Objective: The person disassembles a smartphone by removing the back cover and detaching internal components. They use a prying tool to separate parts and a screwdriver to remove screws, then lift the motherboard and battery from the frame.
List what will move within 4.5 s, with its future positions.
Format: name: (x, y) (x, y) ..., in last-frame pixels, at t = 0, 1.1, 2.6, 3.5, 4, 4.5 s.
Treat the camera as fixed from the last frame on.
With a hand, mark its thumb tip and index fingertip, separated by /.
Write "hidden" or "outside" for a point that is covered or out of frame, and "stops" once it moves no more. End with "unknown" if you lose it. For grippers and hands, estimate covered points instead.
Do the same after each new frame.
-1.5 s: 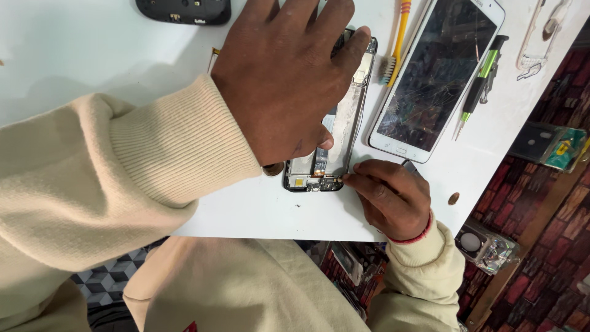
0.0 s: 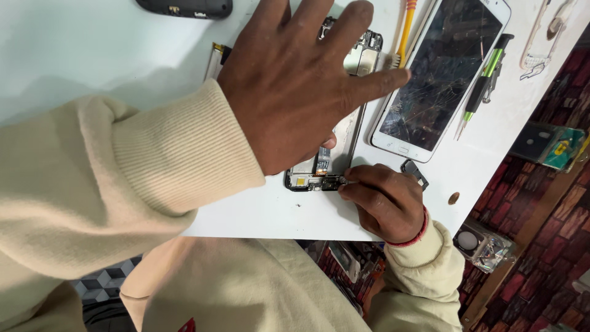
left hand: (331, 96)/(389, 56) (324, 128)/(318, 131) (315, 167)/(308, 168) (323, 165)/(309, 168) (318, 161)/(302, 169) (323, 164)/(304, 169)

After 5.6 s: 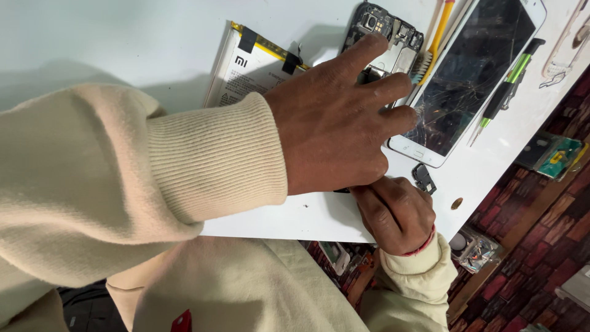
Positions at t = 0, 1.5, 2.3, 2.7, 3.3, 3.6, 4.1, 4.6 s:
left hand: (340, 159)/(327, 163) (328, 163)/(324, 166) (334, 165)/(335, 164) (335, 163)/(335, 161) (338, 166)/(326, 164) (330, 191)/(322, 159) (327, 183)/(327, 154) (318, 188)/(330, 152)
right hand: (358, 190)/(358, 180) (357, 182)/(358, 179) (360, 182)/(355, 177) (366, 187)/(354, 178) (369, 195)/(349, 181) (359, 187)/(357, 182) (371, 186)/(368, 186) (360, 184)/(357, 182)

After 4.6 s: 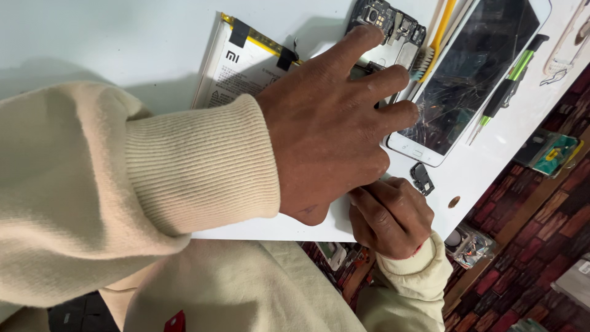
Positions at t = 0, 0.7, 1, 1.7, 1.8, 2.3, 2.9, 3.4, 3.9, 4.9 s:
left hand: (316, 192)/(329, 154) (318, 191)/(328, 160) (319, 190)/(329, 159) (323, 189)/(327, 161) (324, 190)/(329, 160) (321, 190)/(327, 168) (319, 194)/(328, 170) (320, 193)/(328, 172) (320, 192)/(329, 168) (323, 190)/(335, 165)

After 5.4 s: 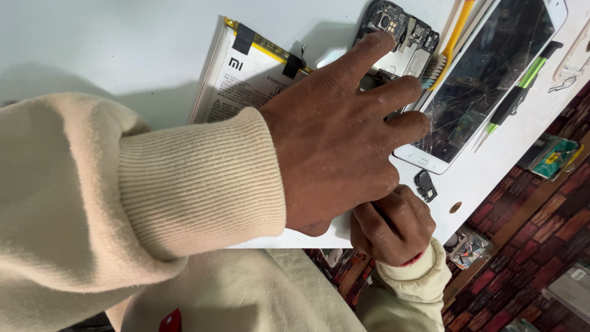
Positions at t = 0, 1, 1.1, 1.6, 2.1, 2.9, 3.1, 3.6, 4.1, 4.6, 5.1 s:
left hand: (330, 202)/(338, 172) (334, 200)/(336, 175) (331, 201)/(334, 175) (326, 205)/(343, 177) (328, 203)/(345, 182) (320, 207)/(351, 181) (319, 213)/(349, 180) (326, 204)/(344, 184) (331, 203)/(339, 183) (330, 200)/(334, 179) (335, 197)/(338, 176)
right hand: (357, 194)/(358, 197) (360, 192)/(364, 196) (363, 192)/(367, 196) (359, 191)/(366, 189) (361, 190)/(369, 192) (359, 192)/(364, 188) (361, 190)/(364, 187) (359, 195)/(358, 193) (362, 211)/(355, 197) (365, 198)/(366, 199) (356, 197)/(358, 198)

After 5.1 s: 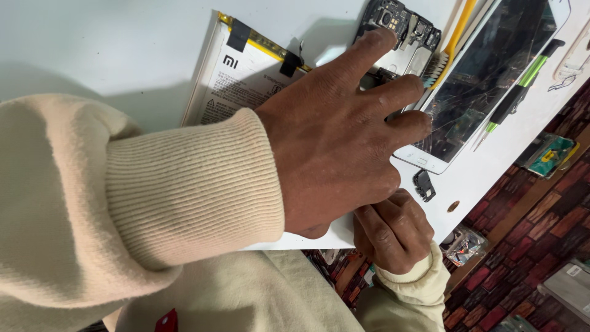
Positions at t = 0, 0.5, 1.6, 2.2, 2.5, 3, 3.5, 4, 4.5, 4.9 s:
left hand: (336, 198)/(339, 176) (325, 207)/(343, 181) (336, 198)/(332, 179) (334, 196)/(334, 179) (335, 195)/(330, 178) (333, 198)/(338, 177) (332, 202)/(340, 172) (336, 198)/(338, 176) (328, 201)/(336, 175) (330, 202)/(340, 175)
right hand: (357, 198)/(359, 199) (360, 199)/(359, 199) (358, 205)/(359, 198) (374, 196)/(379, 197) (372, 193)/(374, 190) (366, 192)/(368, 192) (365, 196)/(370, 195) (365, 209)/(368, 197) (356, 207)/(359, 193) (360, 206)/(362, 194)

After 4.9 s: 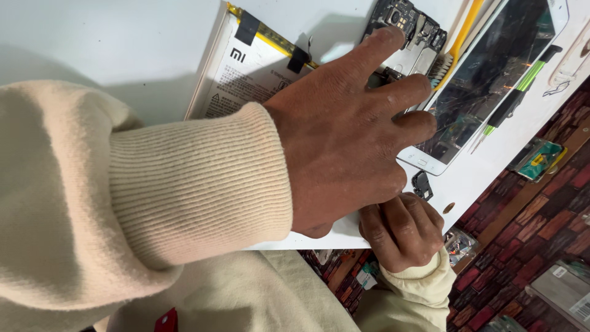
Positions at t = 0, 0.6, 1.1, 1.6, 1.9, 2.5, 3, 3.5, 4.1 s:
left hand: (335, 201)/(347, 175) (326, 206)/(351, 177) (331, 207)/(353, 183) (335, 205)/(348, 183) (340, 205)/(344, 184) (329, 207)/(352, 179) (331, 206)/(357, 179) stops
right hand: (362, 207)/(366, 195) (361, 209)/(364, 195) (361, 207)/(365, 200) (367, 201)/(369, 195) (361, 203)/(366, 194) (369, 196)/(373, 202) (355, 194)/(363, 200) (364, 193)/(364, 197) (365, 201)/(362, 199)

